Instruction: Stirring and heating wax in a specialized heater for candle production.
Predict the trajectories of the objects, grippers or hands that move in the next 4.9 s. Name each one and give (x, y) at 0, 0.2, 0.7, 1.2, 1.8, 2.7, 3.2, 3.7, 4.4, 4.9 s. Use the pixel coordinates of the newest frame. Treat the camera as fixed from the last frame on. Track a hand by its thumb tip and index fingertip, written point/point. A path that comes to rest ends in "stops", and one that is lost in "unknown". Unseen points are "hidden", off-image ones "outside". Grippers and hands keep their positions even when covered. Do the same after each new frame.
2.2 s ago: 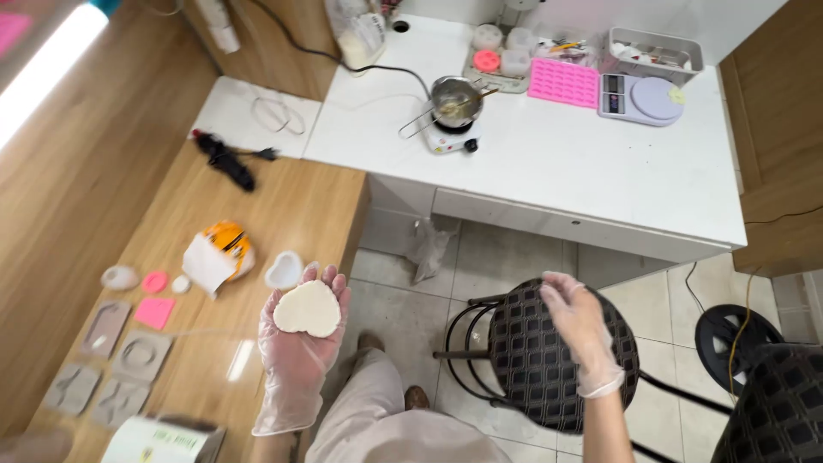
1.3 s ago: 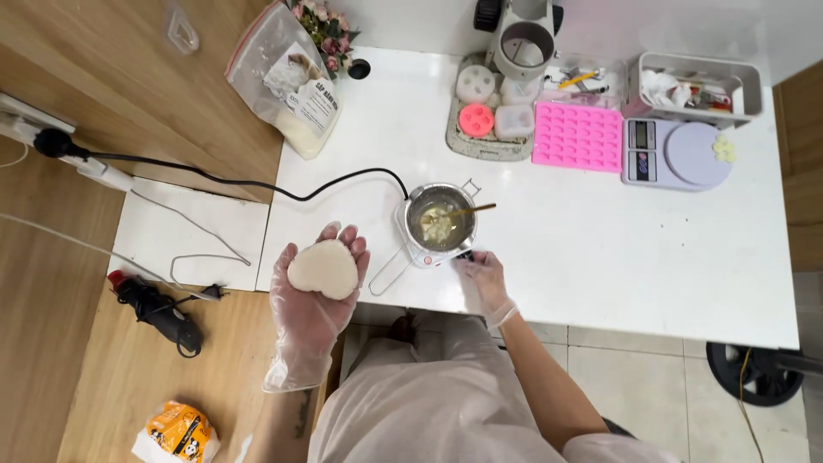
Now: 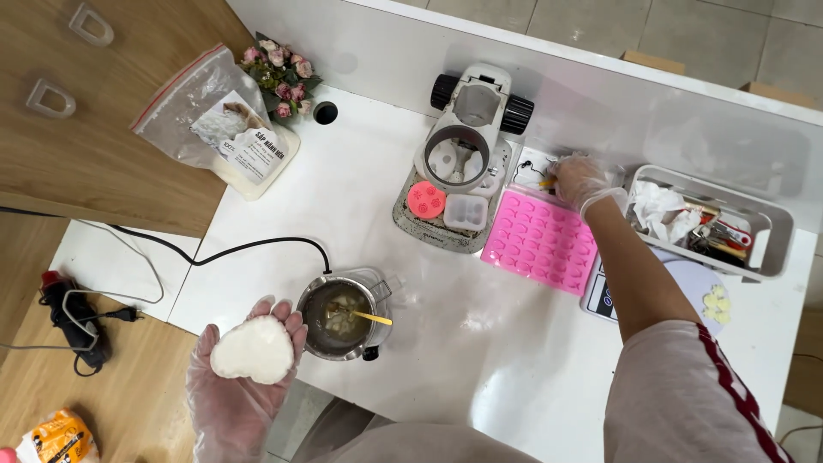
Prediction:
white heart-shaped wax piece: (253, 350) (254, 351) (298, 335) (313, 318) (327, 317) (329, 315) (336, 317) (335, 305) (328, 307) (324, 304)
small yellow-handled knife: (548, 181) (557, 168) (433, 305) (358, 341) (369, 329) (366, 329) (368, 324) (366, 319) (355, 331) (352, 337)
left hand: (211, 325)/(265, 299) (212, 329)/(266, 300) (253, 306)/(304, 295) (283, 283)/(321, 287) (309, 281)/(339, 292) (321, 281)/(343, 283) (328, 281)/(348, 284) (313, 267)/(346, 275) (309, 273)/(335, 277) (300, 271)/(328, 272)
right hand: (561, 179)/(556, 174) (567, 172)/(567, 167) (427, 329)/(422, 298) (354, 351)/(348, 359) (365, 339)/(358, 347) (363, 340)/(355, 349) (359, 331)/(354, 342) (361, 330)/(356, 346) (349, 345)/(343, 355) (350, 349)/(345, 364)

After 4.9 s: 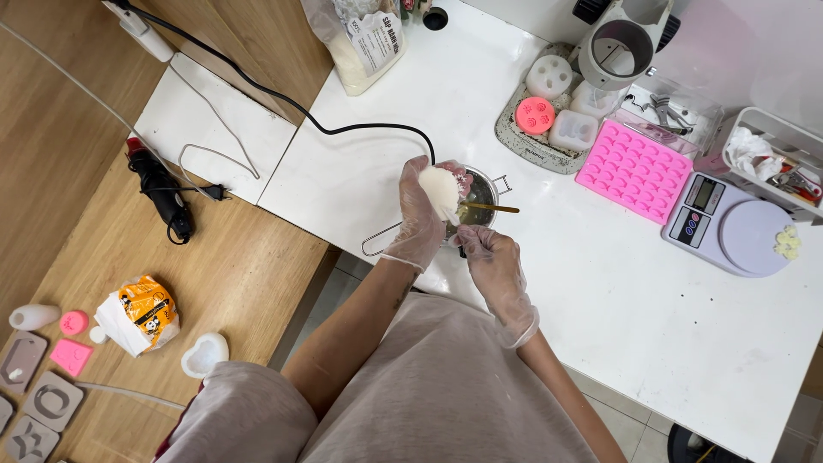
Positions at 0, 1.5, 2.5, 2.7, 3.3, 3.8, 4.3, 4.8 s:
small yellow-handled knife: (459, 228) (469, 220) (472, 212) (470, 219) (467, 223) (478, 207) (467, 216) (468, 213)
left hand: (424, 154)/(447, 161) (436, 151)/(461, 158) (443, 158)/(463, 161) (443, 160)/(463, 163) (441, 162)/(462, 167) (443, 162)/(463, 165) (423, 149)/(464, 168) (422, 152)/(456, 159)
right hand: (465, 234)/(456, 249) (471, 223)/(463, 236) (474, 217)/(466, 229) (472, 224)/(464, 237) (469, 226)/(463, 241) (479, 212)/(470, 227) (466, 218)/(458, 238) (467, 220)/(458, 235)

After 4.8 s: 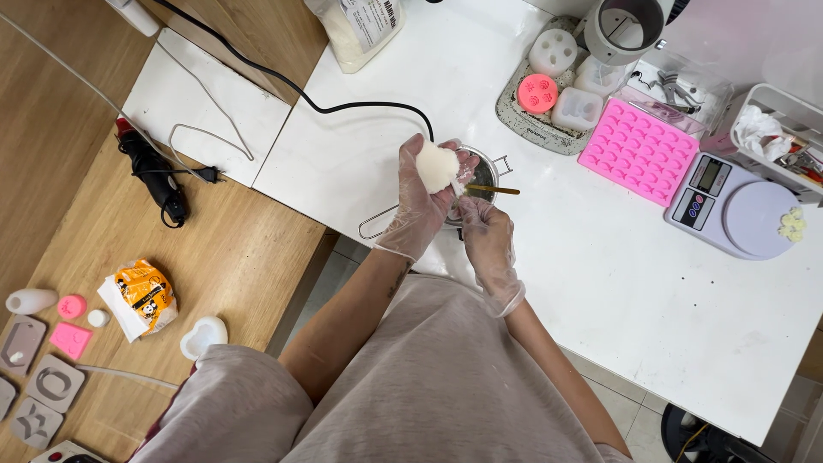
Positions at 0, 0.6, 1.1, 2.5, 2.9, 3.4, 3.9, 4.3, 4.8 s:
left hand: (414, 135)/(450, 141) (416, 139)/(450, 153) (417, 127)/(452, 141) (434, 144)/(454, 157) (426, 132)/(454, 135) (435, 144)/(459, 145) (438, 142)/(462, 146) (439, 141)/(467, 140) (432, 134)/(460, 141)
right hand: (462, 205)/(453, 220) (471, 200)/(462, 215) (467, 202)/(460, 220) (469, 198)/(465, 204) (466, 205)/(459, 217) (465, 201)/(458, 214) (468, 194)/(460, 210) stops

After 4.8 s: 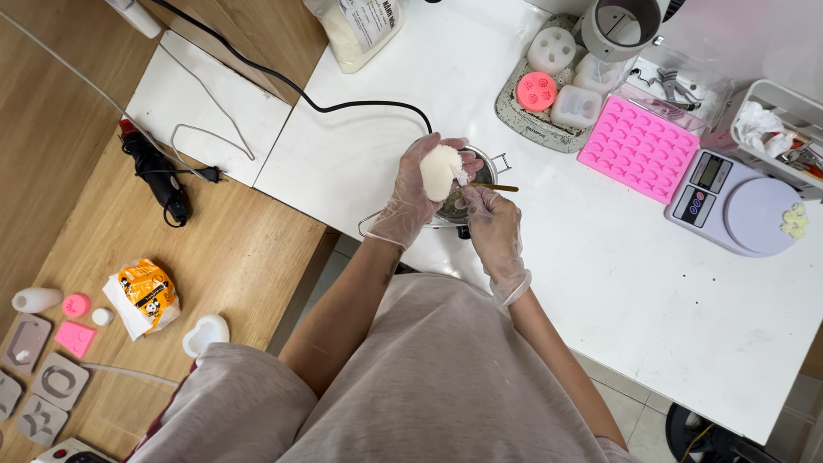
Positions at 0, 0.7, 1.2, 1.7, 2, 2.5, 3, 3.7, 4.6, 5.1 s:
small yellow-handled knife: (465, 186) (467, 187) (468, 183) (469, 181) (466, 183) (481, 201) (476, 204) (497, 187) (467, 196) (479, 192)
left hand: (430, 131)/(459, 138) (425, 125)/(453, 129) (427, 126)/(458, 132) (433, 133)/(460, 141) (434, 135)/(461, 141) (415, 132)/(445, 136) (419, 141)/(443, 144) (429, 164)/(450, 152) (418, 156)/(438, 141) (416, 153)/(437, 140)
right hand: (466, 190)/(458, 211) (468, 193)/(461, 214) (470, 189)/(460, 206) (473, 187)/(462, 204) (472, 186)/(458, 199) (479, 217)/(476, 213) (478, 219)/(471, 206) (475, 197)/(476, 181) (461, 214)/(450, 204) (471, 202)/(463, 187)

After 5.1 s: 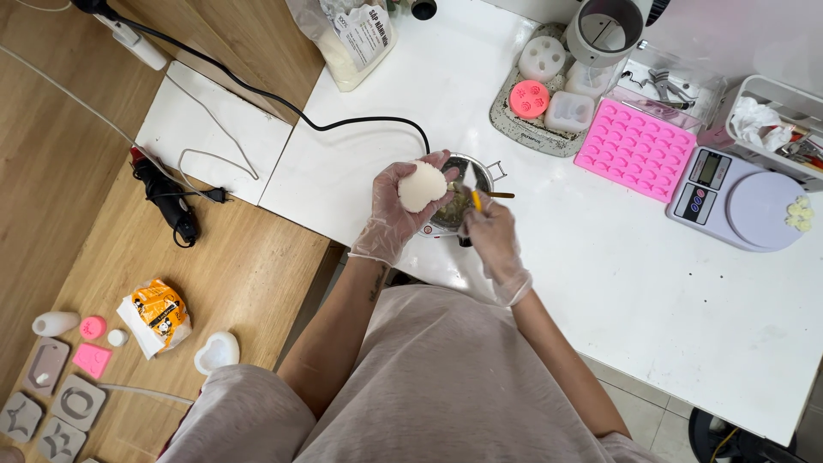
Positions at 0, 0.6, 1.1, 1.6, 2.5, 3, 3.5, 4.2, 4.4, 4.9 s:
small yellow-handled knife: (476, 199) (472, 187) (439, 209) (440, 210) (459, 189) (453, 204) (456, 193) (446, 205) (450, 200) (449, 199)
left hand: (411, 165)/(432, 151) (401, 158)/(430, 150) (417, 158)/(445, 156) (417, 155)/(446, 154) (420, 158)/(450, 149) (397, 143)/(423, 138) stops
right hand: (468, 210)/(460, 196) (442, 194)/(449, 173) (440, 216)/(441, 209) (442, 220)/(445, 211) (462, 196)/(467, 207) (462, 213)/(464, 221) (463, 203)/(467, 211) (452, 210)/(455, 214) stops

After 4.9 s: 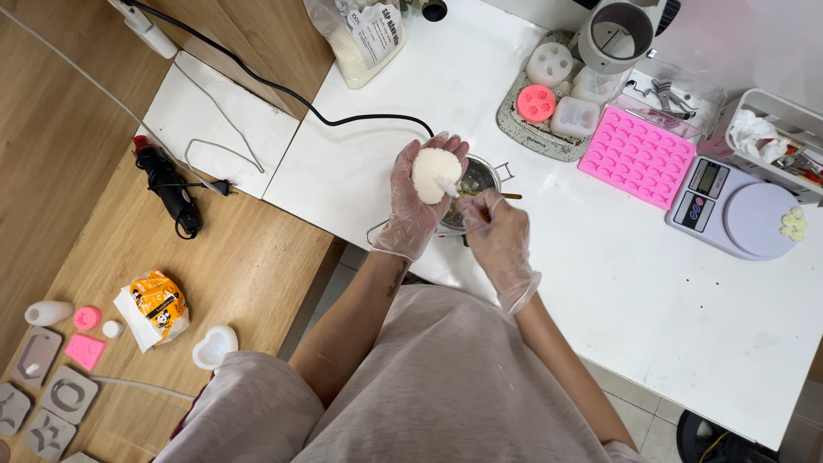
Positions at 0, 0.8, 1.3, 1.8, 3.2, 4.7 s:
white heart-shaped wax piece: (436, 174) (439, 179) (450, 179) (436, 181) hidden (634, 164)
small yellow-handled knife: (460, 198) (485, 179) (463, 194) (497, 198) hidden (470, 208)
left hand: (413, 142)/(438, 138) (427, 140)/(465, 138) (434, 136)/(467, 141) (432, 158)/(450, 151) (629, 168)/(648, 126) (474, 194)/(469, 202)
right hand: (465, 205)/(469, 211) (485, 187)/(495, 191) (466, 199)/(473, 203) (505, 201)/(497, 208) (445, 217)/(468, 213) (478, 214)/(476, 216)

